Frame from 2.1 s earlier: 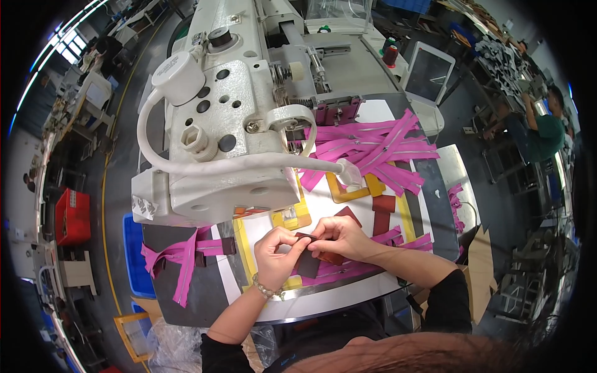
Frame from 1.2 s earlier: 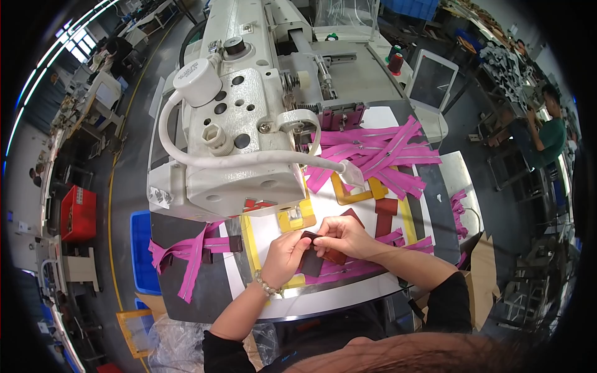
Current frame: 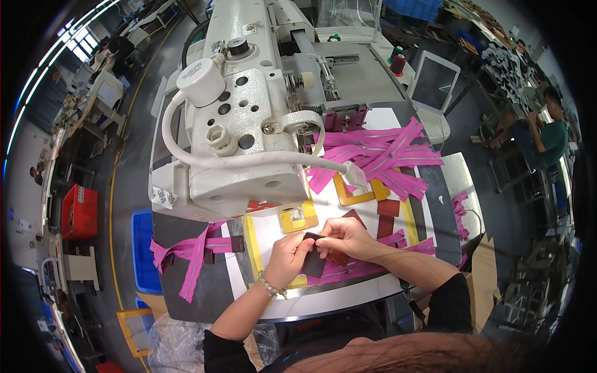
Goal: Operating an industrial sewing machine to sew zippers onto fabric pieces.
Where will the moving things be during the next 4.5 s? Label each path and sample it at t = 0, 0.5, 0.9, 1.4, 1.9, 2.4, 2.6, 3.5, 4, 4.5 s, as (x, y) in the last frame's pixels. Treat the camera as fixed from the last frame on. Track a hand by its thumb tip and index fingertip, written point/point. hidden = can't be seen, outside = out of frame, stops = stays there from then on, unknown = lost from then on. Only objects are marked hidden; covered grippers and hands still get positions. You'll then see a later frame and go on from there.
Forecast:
small dark brown leather tab: (312, 239) (311, 240) (312, 242) (310, 236) (310, 239) (310, 240) (298, 221) (298, 212) stops
left hand: (312, 240)/(312, 242) (312, 242)/(308, 247) (313, 249)/(301, 253) (315, 244)/(315, 244) (307, 240)/(304, 249) (308, 242)/(303, 252) (293, 232)/(288, 237) (301, 240)/(304, 219) (287, 238)/(296, 216) (282, 238)/(294, 216)
right hand: (320, 242)/(321, 244) (318, 244)/(320, 246) (319, 247)/(321, 244) (316, 239)/(321, 242) (316, 243)/(322, 246) (313, 247)/(321, 248) (302, 226)/(311, 230) (299, 210)/(309, 212) (321, 217)/(316, 210) (324, 223)/(307, 216)

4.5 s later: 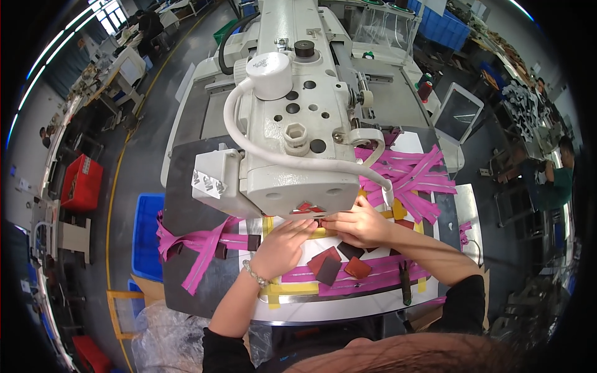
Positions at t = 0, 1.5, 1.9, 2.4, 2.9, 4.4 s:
pink zipper: hidden (369, 212) (352, 215) (351, 216) (342, 223) hidden
left hand: (298, 243)/(314, 223) (297, 241)/(314, 223) (299, 242)/(315, 222) (302, 241)/(315, 217) (323, 259)/(329, 234) (320, 265)/(325, 253)
right hand: (341, 234)/(326, 225) (390, 207)/(390, 204) (360, 208)/(362, 209) (346, 214)/(342, 198) (365, 227)/(349, 222) (355, 237)/(344, 225)

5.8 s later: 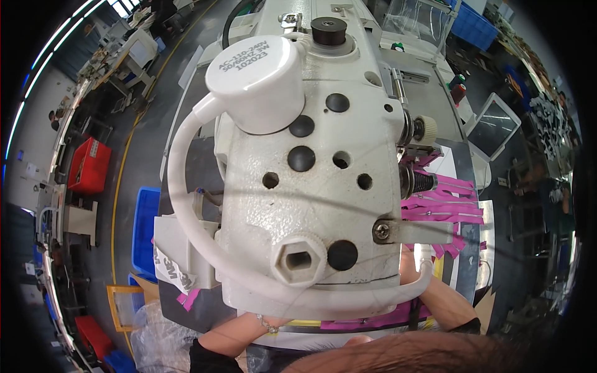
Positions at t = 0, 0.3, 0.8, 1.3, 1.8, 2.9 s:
left hand: (314, 293)/(319, 275) (326, 294)/(333, 277) (329, 292)/(338, 278) (326, 293)/(334, 276) (316, 272)/(318, 262) (319, 269)/(324, 256)

